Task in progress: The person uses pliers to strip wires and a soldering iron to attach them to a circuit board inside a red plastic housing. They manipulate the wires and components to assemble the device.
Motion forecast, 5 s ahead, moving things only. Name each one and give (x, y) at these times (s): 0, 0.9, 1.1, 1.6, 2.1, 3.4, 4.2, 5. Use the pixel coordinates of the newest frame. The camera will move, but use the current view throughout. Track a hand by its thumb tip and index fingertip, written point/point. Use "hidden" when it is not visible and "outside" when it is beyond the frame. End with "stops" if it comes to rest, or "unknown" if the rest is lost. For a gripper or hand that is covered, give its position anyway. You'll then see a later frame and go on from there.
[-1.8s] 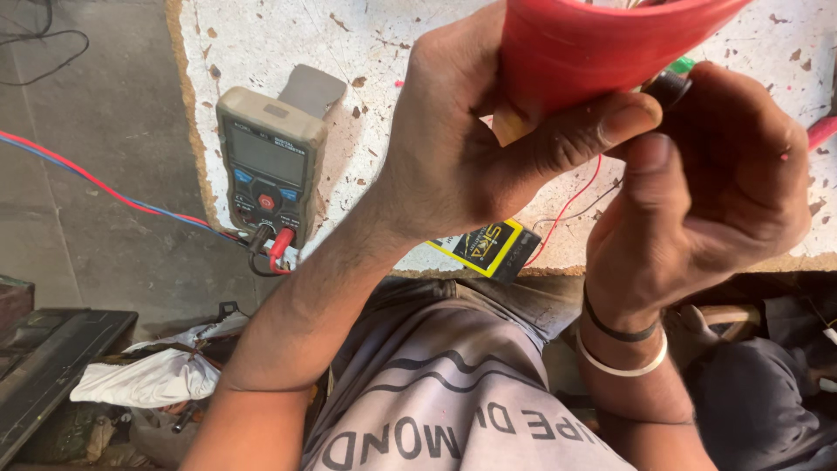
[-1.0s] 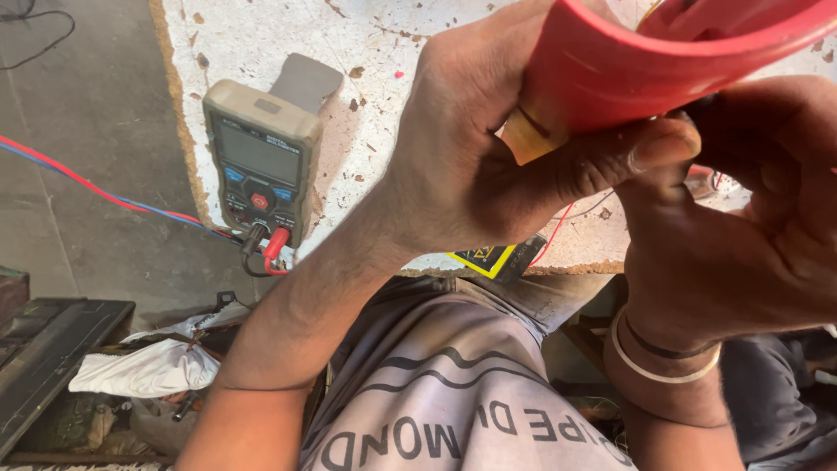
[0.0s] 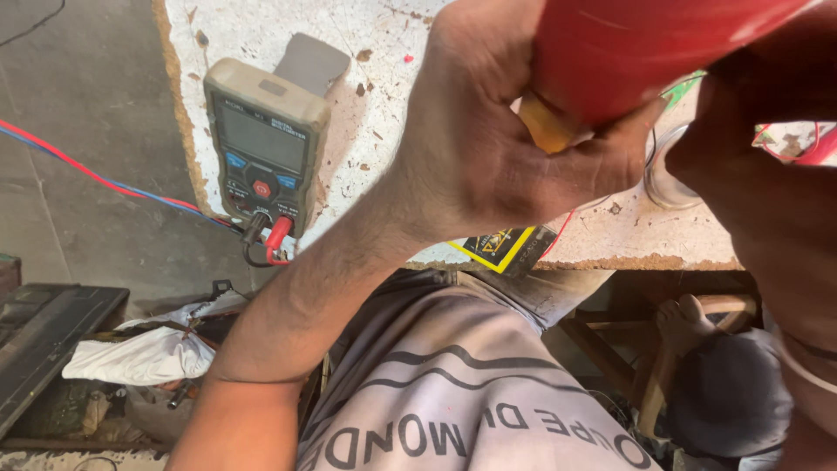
red plastic housing half-shell: (641, 52) (621, 46) (634, 21) (648, 4) (646, 22) (788, 46) (821, 87) (774, 67)
red-handled needle-nose pliers: (819, 148) (819, 148) (819, 148) outside outside (745, 213) (700, 188) (778, 165)
left hand: (660, 132)/(652, 106) (667, 106)/(644, 51) (682, 97)/(659, 71) (667, 84)/(663, 20) (672, 115)/(677, 25) (683, 167)/(679, 112) (679, 174)/(733, 123) (673, 151)/(701, 109)
right hand: (680, 124)/(719, 82) (825, 98)/outside outside outside outside (686, 157)/(776, 130) (777, 165)/(720, 149) (777, 146)/(748, 103)

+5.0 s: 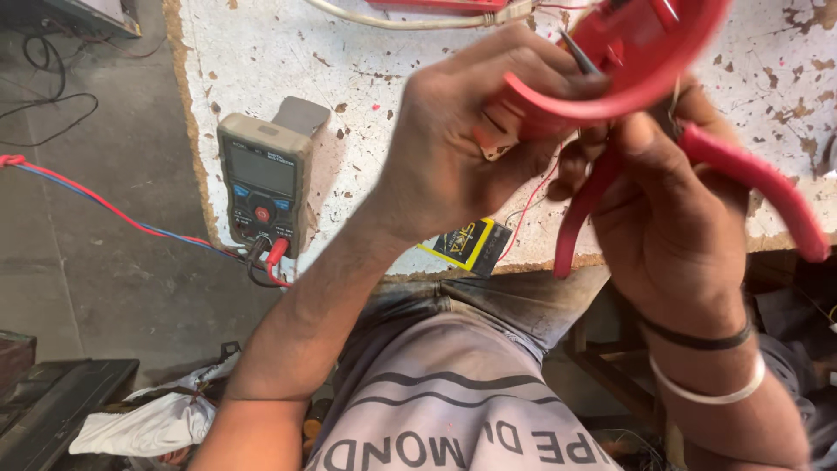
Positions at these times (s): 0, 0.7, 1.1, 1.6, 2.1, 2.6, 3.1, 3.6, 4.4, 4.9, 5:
red plastic housing half-shell: (621, 65) (609, 66) (610, 63) (666, 91) (660, 98) (574, 63) (628, 78) (595, 58) (535, 52) (516, 37) (515, 32)
red-handled needle-nose pliers: (667, 141) (649, 170) (677, 138) (604, 194) (684, 213) (691, 115) (707, 122) (722, 128) (784, 93) (812, 78) (803, 75)
left hand: (575, 136)/(580, 100) (584, 145)/(568, 104) (594, 157)/(584, 103) (591, 162)/(594, 121) (599, 160)/(587, 129) (583, 136)/(563, 87) (595, 163)/(593, 114) (586, 127)/(585, 82) (573, 87)/(541, 40) (523, 80)/(486, 12) (527, 79)/(487, 7)
right hand: (655, 124)/(635, 99) (589, 156)/(708, 82) (617, 108)/(683, 54) (665, 103)/(626, 107) (662, 99)/(687, 60) (655, 82)/(650, 61) unknown

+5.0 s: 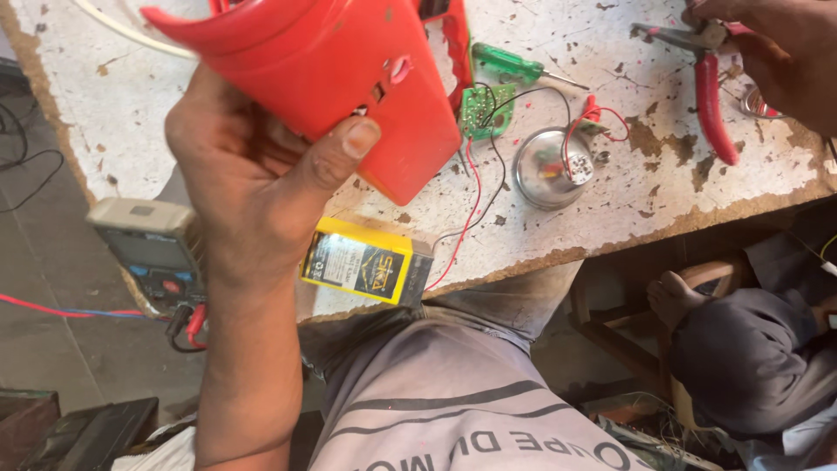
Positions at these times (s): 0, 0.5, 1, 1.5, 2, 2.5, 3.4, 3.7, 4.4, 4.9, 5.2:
red plastic housing half-shell: (347, 79) (342, 70) (305, 82) (368, 65) (404, 75) (458, 84) (463, 104) (489, 134) (509, 172) (511, 225) (518, 239)
red-handled needle-nose pliers: (709, 50) (693, 45) stops
small black socket component: hidden hidden hidden (460, 117) (487, 137) hidden hidden hidden hidden hidden hidden
left hand: (366, 127)/(316, 55) (365, 139)/(312, 86) (323, 116)/(274, 27) (383, 149)/(355, 63) (416, 181)/(361, 103) (437, 197)/(390, 132) (441, 203)/(398, 156) (438, 222)/(418, 185) (454, 245)/(428, 222) (447, 265)/(436, 225) (459, 267)/(456, 256)
right hand: (701, 60)/(690, 25) (693, 88)/(699, 68) outside (460, 134)/(490, 103) (479, 136)/(512, 120) (490, 160)/(507, 157) (465, 175)/(524, 60) (464, 207)/(493, 65) (515, 194)/(525, 88) (517, 179)/(539, 105) (498, 164)/(529, 99)

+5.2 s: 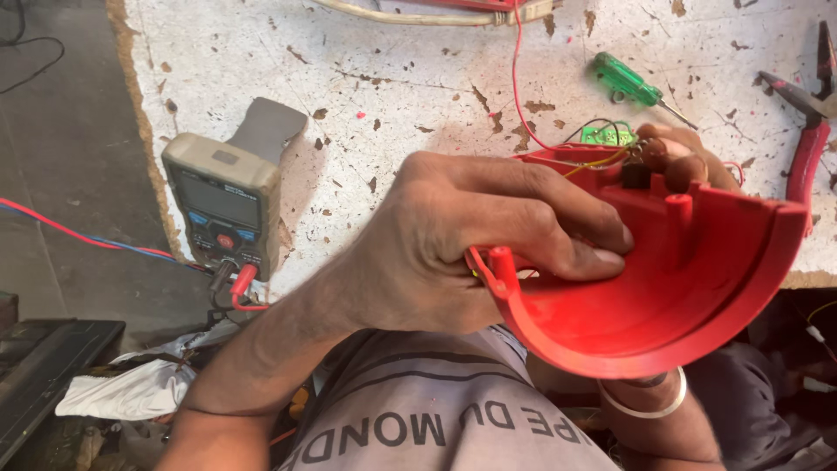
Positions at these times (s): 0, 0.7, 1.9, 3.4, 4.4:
red plastic housing half-shell: (654, 268) (666, 239) (708, 250) (682, 249) (679, 247)
left hand: (581, 285)/(589, 274) (588, 292)/(614, 249) (699, 319)/(719, 148) (667, 307)/(673, 140) (638, 293)/(661, 135)
right hand: (641, 179)/(689, 113) (619, 174)/(680, 137) (638, 209)/(700, 162) (639, 223)/(741, 125) (609, 236)/(744, 114)

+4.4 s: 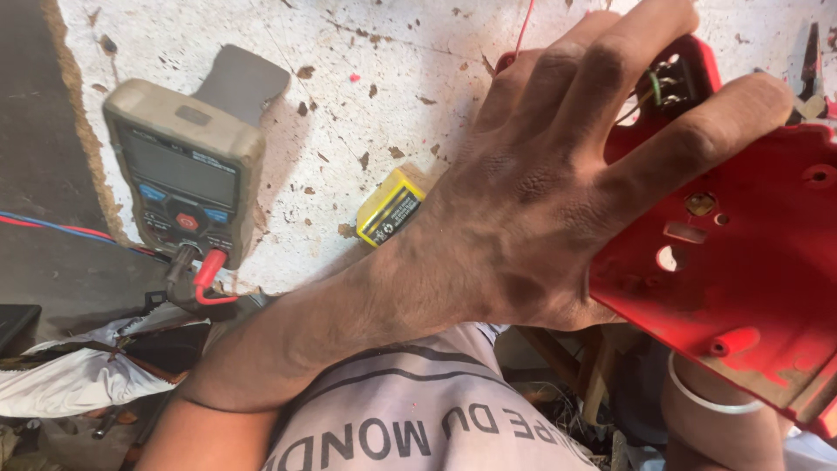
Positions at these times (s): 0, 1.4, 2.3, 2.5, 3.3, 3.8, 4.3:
red plastic housing half-shell: (726, 249) (744, 227) (759, 184) (785, 157) (671, 100) (535, 15) (549, 14)
red-handled needle-nose pliers: (811, 99) (811, 99) (811, 99) (811, 99) (811, 99) (829, 97) outside
small black socket component: (700, 204) hidden hidden hidden outside outside outside
left hand: (661, 293)/(731, 125) (593, 279)/(679, 249) (593, 266)/(685, 226) (570, 246)/(675, 199) (628, 210)/(671, 123) (529, 119)/(522, 17) (538, 111)/(532, 13)
right hand: (649, 234)/(808, 107) (746, 217)/(788, 93) (691, 200)/(822, 94) (671, 149)/(800, 136) outside (827, 135)/outside outside

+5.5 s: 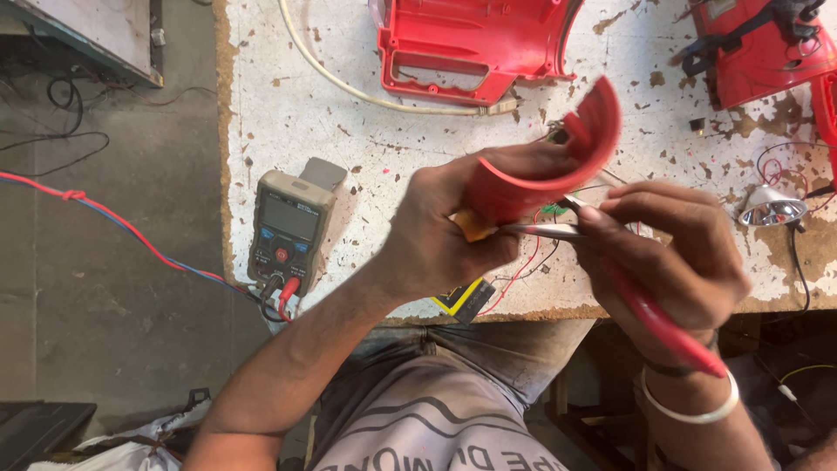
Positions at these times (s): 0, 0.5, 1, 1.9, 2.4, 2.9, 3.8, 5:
red plastic housing half-shell: (549, 164) (556, 163) (580, 167) (561, 153) (565, 148) (510, 155) (580, 127) (593, 131)
red-handled needle-nose pliers: (615, 259) (589, 253) (618, 237) (601, 201) (600, 205) (587, 190) (607, 210) (640, 184)
left hand: (532, 232)/(543, 162) (535, 233)/(552, 169) (544, 246)/(556, 185) (532, 213)/(538, 152) (540, 208)/(548, 173) (526, 211)/(510, 138) (539, 124)/(605, 91) (535, 140)/(601, 112)
right hand: (568, 221)/(590, 210) (552, 226)/(584, 208) (584, 231)/(602, 220) (586, 190)/(596, 172) (635, 182)/(596, 178) (608, 202)/(631, 177) (577, 192)/(627, 176) (587, 164)/(614, 147)

